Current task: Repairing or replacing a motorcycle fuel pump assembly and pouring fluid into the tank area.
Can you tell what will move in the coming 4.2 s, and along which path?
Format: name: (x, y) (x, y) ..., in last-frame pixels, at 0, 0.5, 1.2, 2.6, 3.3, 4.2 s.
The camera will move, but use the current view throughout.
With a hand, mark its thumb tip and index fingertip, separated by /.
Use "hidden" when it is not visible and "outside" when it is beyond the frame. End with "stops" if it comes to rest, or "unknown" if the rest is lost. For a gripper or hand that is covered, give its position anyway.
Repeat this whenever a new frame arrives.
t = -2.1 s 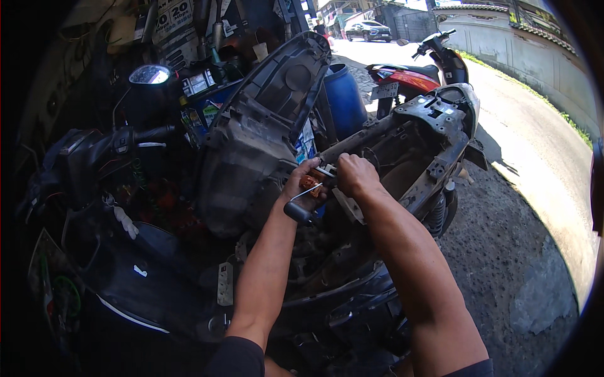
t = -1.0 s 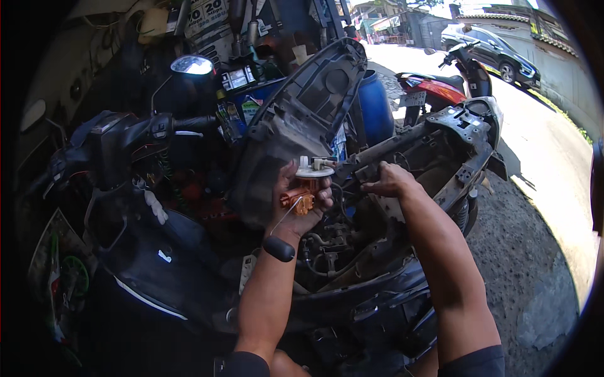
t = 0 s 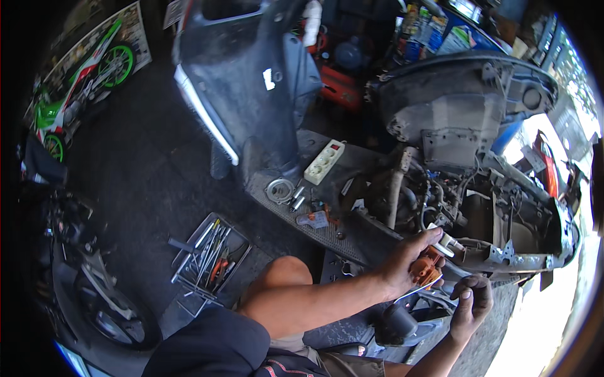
orange and white fuel pump assembly with float: (429, 262) (434, 270) (413, 265) (407, 299) (404, 289) (401, 278)
left hand: (435, 229)/(444, 249) (434, 234)/(450, 252) (414, 228)/(435, 252) (410, 298)/(418, 274) (417, 289)/(425, 266) (410, 262)/(416, 265)
right hand: (465, 289)/(467, 284) (416, 320)/(468, 260) (439, 294)/(474, 258) (442, 295)/(447, 272) (438, 282)/(433, 285) (423, 281)/(419, 278)

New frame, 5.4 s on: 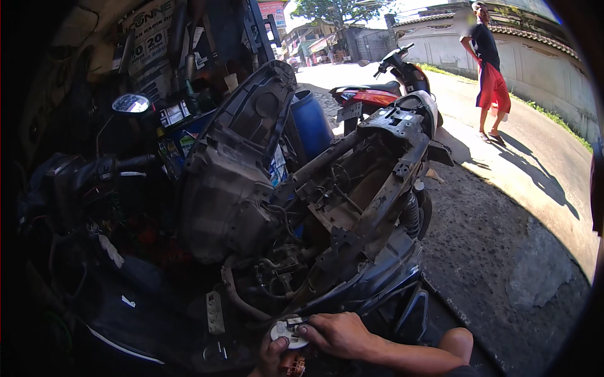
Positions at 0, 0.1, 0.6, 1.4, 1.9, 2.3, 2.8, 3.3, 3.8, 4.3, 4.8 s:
orange and white fuel pump assembly with float: (291, 347) (291, 348) (206, 340) (211, 355) (203, 348) (204, 346) (208, 343) stops
left hand: (278, 334)/(292, 324) (279, 337)/(289, 322) (213, 326)/(214, 326) (221, 353)/(211, 358) (209, 341)/(209, 354) (209, 342)/(211, 354) (204, 336)/(210, 352) (192, 338)/(196, 350) (194, 370)/(212, 367) (200, 357)/(205, 356) (178, 316)/(159, 298)
right hand: (303, 330)/(312, 328) (304, 328)/(311, 327) (324, 302)/(335, 311) (334, 315)/(357, 315) unknown

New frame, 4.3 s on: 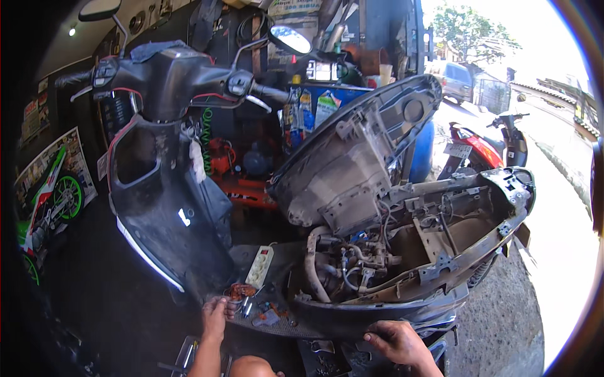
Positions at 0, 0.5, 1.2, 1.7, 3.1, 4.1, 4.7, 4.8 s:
green plastic bottle: (340, 64) (340, 64) (340, 64) (337, 63) hidden outside outside outside
left hand: (224, 300)/(229, 301) (269, 264)/(259, 238) (374, 44)/(373, 43) (338, 62)/(335, 57) (533, 216)/(514, 186) outside/(285, 376) (330, 360)/(334, 367) (340, 362)/(342, 369)
right hand: (367, 337)/(370, 333) (432, 317)/(433, 313) (515, 341)/(509, 347) unknown

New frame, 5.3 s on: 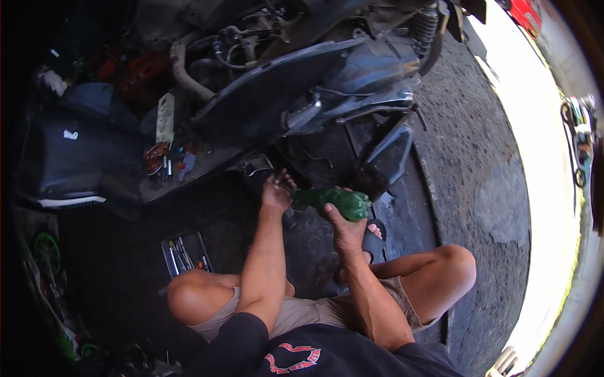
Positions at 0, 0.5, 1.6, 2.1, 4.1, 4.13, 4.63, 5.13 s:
green plastic bottle: (335, 203) (321, 206) (315, 208) (326, 200) (237, 189) (235, 188) (251, 183) (251, 188)
left hand: (272, 173)/(284, 170) (276, 171)/(282, 167) (261, 179)/(279, 169) (268, 173)/(269, 179) (240, 186)/(231, 185) (239, 186)/(230, 185) (258, 179)/(253, 181) (258, 185)/(252, 185)
right hand: (328, 206)/(341, 191) (307, 220)/(319, 195) (306, 217)/(316, 198) (310, 203)/(322, 192) (270, 166)/(263, 165) (268, 165)/(262, 163) (274, 162)/(273, 169) (270, 173)/(266, 180)

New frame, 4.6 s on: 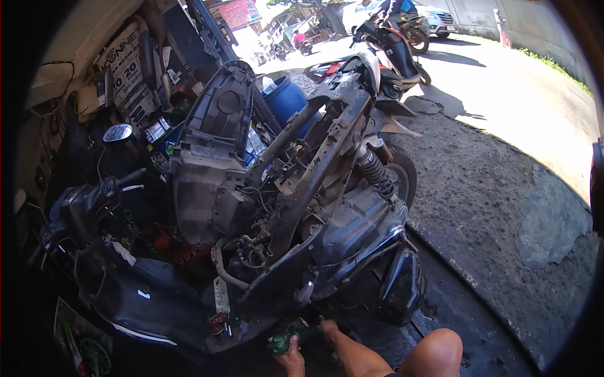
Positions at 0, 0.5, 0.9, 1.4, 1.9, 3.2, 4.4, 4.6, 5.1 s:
green plastic bottle: (290, 339) (291, 342) (291, 346) (298, 350) (292, 346) (300, 351) (277, 353) (288, 357) (285, 352)
left hand: (294, 336)/(291, 338) (296, 340)/(292, 340) (292, 345)/(286, 344) (301, 350)/(290, 347) (294, 345)/(285, 342) (309, 350)/(300, 345) (276, 351)/(278, 353) (277, 357)/(286, 358) (288, 348)/(296, 344)
right hand: (317, 319)/(318, 324) (314, 328)/(313, 334) (319, 325)/(319, 328) (335, 318)/(318, 322) (323, 320)/(322, 330) (337, 310)/(315, 326) (327, 323)/(320, 327) (325, 328)/(327, 331) (337, 312)/(316, 325)

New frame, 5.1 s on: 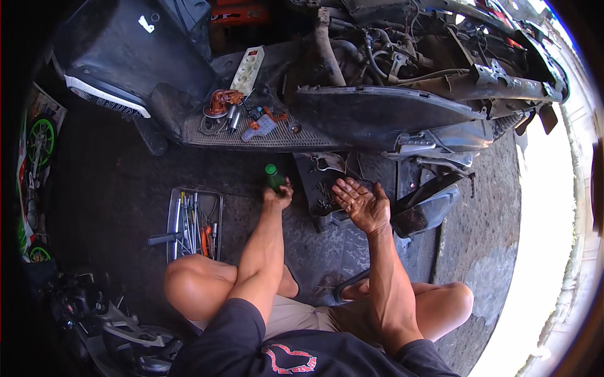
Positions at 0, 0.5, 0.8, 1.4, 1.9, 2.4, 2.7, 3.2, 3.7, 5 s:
left hand: (271, 175)/(283, 176) (307, 196)/(320, 199) (345, 192)/(343, 199) (327, 190)/(368, 194) (335, 192)/(343, 195) (335, 191)/(340, 189) (351, 194)/(356, 196) (349, 190)/(356, 194) (357, 197)/(352, 206) (363, 167)/(359, 171)
right hand: (377, 183)/(347, 179) (381, 187)/(349, 179) (386, 196)/(356, 185) (373, 187)/(370, 181) (366, 197)/(353, 199) (350, 199)/(347, 206) (351, 210)/(350, 210) (359, 201)/(358, 197) (368, 198)/(368, 200) (277, 213)/(271, 220)

